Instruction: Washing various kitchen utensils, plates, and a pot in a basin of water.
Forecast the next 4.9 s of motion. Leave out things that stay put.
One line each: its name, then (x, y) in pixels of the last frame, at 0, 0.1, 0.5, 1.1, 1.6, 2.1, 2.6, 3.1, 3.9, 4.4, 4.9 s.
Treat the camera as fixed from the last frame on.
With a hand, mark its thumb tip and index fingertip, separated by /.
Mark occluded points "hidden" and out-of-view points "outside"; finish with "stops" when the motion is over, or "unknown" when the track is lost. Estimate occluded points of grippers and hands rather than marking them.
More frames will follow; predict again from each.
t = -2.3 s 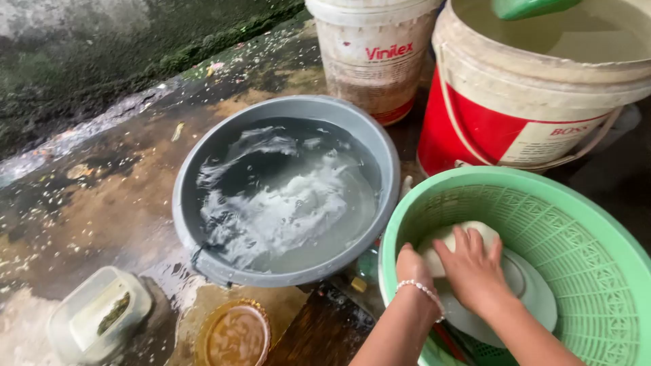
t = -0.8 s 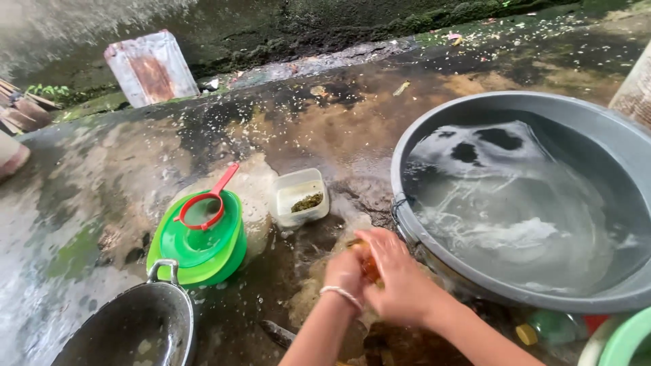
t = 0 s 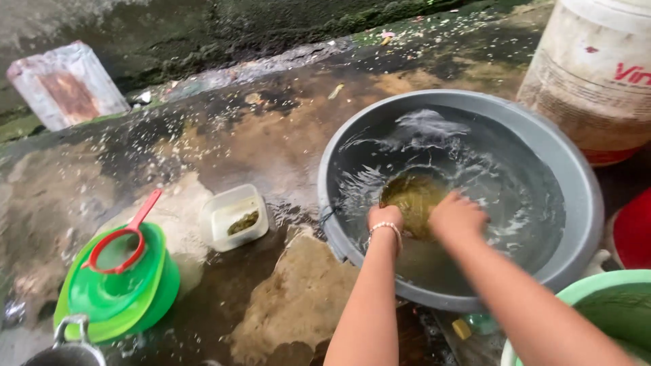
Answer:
amber glass bowl: (413, 201) (419, 208) (414, 217) (435, 214) (419, 218) (443, 231) outside outside outside outside outside
left hand: (391, 210)/(392, 206) (400, 209)/(399, 208) (382, 208)/(382, 220) (416, 202)/(411, 203) (458, 275)/(449, 248) (440, 276)/(433, 272) (593, 291)/(589, 284) (616, 345)/(622, 349) outside/(632, 347) (527, 282)/(521, 285) (339, 269)/(342, 269)
right hand: (434, 206)/(461, 193) (436, 238)/(445, 225) (395, 236)/(377, 222) (438, 181)/(409, 205) (437, 223)/(447, 235) (453, 214)/(452, 210) (638, 260)/(635, 217) outside outside/(639, 337) (539, 271)/(529, 251) (331, 266)/(321, 255)

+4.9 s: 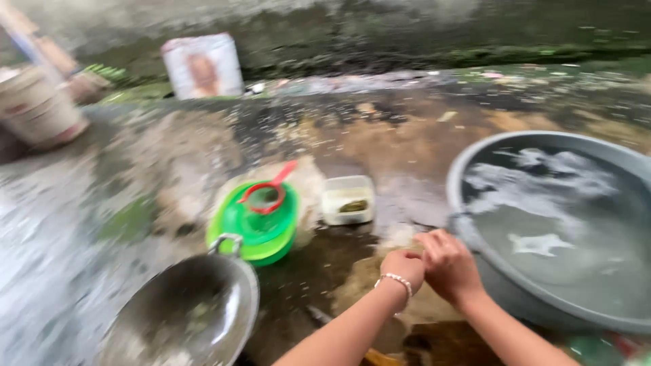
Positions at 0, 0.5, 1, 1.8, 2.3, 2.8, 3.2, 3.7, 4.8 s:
small red strainer: (264, 197) (264, 197) (272, 195) (380, 256) (401, 248) (381, 288) (384, 280) hidden (567, 218)
round translucent green plate: (260, 213) (260, 213) (275, 212) (407, 267) (400, 242) (401, 267) (390, 250) (397, 261) (528, 227)
lime green square plate: (252, 230) (252, 230) (277, 220) (430, 288) (381, 264) stops
deep green plastic bowl: (267, 252) (267, 252) (279, 250) (356, 286) (345, 252) stops
left hand: (422, 260)/(422, 263) (287, 235)/(300, 247) (294, 248)/(286, 259) (381, 340)/(354, 311) (409, 296)/(415, 281) (423, 243)/(416, 236) (400, 207)/(396, 215) (431, 227)/(423, 223) (536, 254)/(525, 254)
right hand: (426, 251)/(419, 239) (342, 287)/(336, 277) (371, 298)/(365, 291) (526, 217)/(530, 205) (447, 237)/(436, 246) (523, 222)/(502, 232) (451, 195)/(449, 201) (434, 197)/(425, 208) (566, 248)/(570, 251)

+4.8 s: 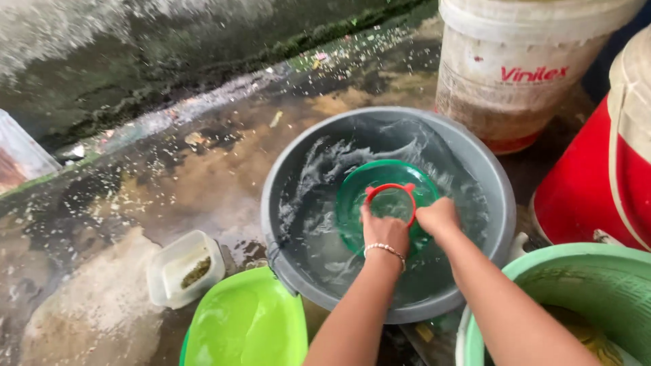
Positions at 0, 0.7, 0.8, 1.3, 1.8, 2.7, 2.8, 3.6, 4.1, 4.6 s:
small red strainer: (390, 206) (319, 206) (322, 206) (329, 191) (331, 190) (363, 225) (365, 218) (496, 276) outside outside
round translucent green plate: (387, 203) (400, 205) (400, 196) (404, 207) (373, 160) (363, 195) (380, 177) outside (640, 320) outside
left hand: (394, 235)/(389, 234) (341, 211)/(314, 203) (347, 217)/(341, 220) (340, 206)/(338, 205) (349, 191)/(341, 197) (347, 215)/(356, 224) (340, 211)/(355, 216) (474, 285)/(488, 287) (616, 334)/(647, 330) (497, 318)/(517, 342)
right hand: (419, 212)/(425, 211) (368, 228)/(359, 221) (374, 198)/(380, 193) (393, 270)/(370, 243) (379, 167)/(407, 174) (378, 207)/(380, 190) (395, 174)/(407, 154) outside outside outside

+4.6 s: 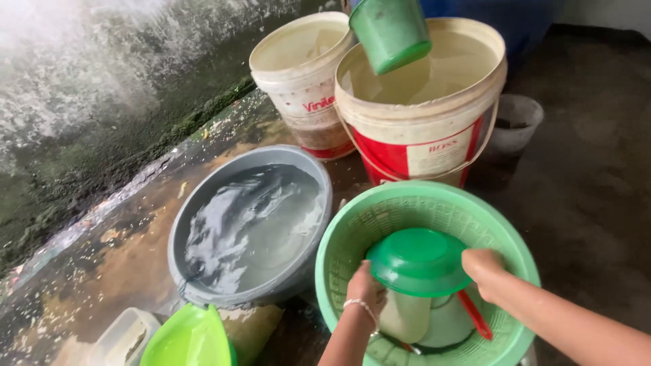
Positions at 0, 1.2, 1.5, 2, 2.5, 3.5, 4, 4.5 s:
round translucent green plate: (420, 262) hidden hidden hidden (376, 233) stops
lime green square plate: (188, 341) outside outside outside (180, 239) (269, 223) (252, 228) (258, 226)
left hand: (362, 261)/(383, 271) outside (171, 353)/(169, 360) outside (146, 203)/(136, 220) (255, 257)/(241, 271) (285, 242)/(266, 222) (244, 249)/(214, 257)
right hand: (468, 258)/(466, 258) (285, 232)/(280, 245) (161, 328)/(160, 339) (180, 354)/(163, 353) (174, 218)/(186, 214) (261, 235)/(262, 223) (278, 201)/(285, 200) (280, 204)/(291, 184)

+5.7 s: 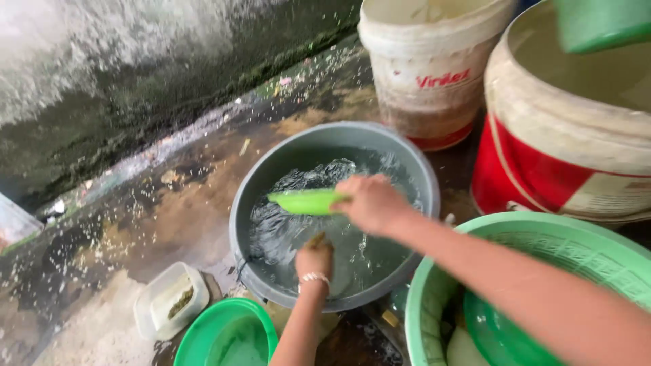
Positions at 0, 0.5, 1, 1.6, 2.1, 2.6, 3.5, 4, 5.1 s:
lime green square plate: (310, 201) (461, 170) (548, 308) (468, 315) stops
deep green plastic bowl: (226, 341) (226, 341) (226, 341) (226, 341) outside outside (241, 361) (218, 364) (341, 198)
left hand: (317, 236)/(323, 235) (416, 243)/(414, 237) (450, 279)/(441, 270) (300, 361)/(264, 338) outside (214, 351)/(222, 365) outside outside (319, 242)/(315, 238)
right hand: (331, 206)/(339, 203) (507, 118)/(487, 124) (540, 216)/(537, 231) (364, 269)/(367, 252) (295, 242)/(298, 261) (338, 226)/(346, 229) (254, 277)/(253, 288) (231, 357)/(229, 310) (375, 224)/(383, 208)

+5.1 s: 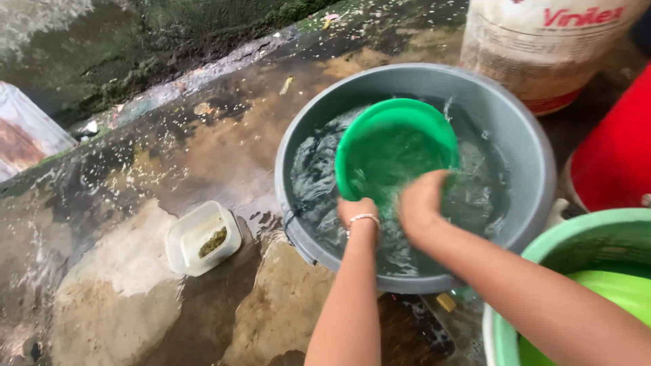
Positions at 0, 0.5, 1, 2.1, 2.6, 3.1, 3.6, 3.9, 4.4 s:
deep green plastic bowl: (397, 158) (418, 174) (403, 167) (418, 202) (479, 141) (632, 216) outside outside outside
left hand: (364, 203)/(358, 198) (375, 203)/(362, 197) (364, 205)/(356, 205) (353, 200)/(343, 201) (364, 199)/(370, 201) (473, 221)/(474, 232) (512, 261)/(494, 292) (544, 259)/(540, 275) (566, 260)/(578, 283)
right hand: (432, 192)/(445, 175) (408, 198)/(400, 180) (428, 244)/(430, 232) (403, 187)/(418, 181) (587, 85)/(531, 101) outside outside outside outside

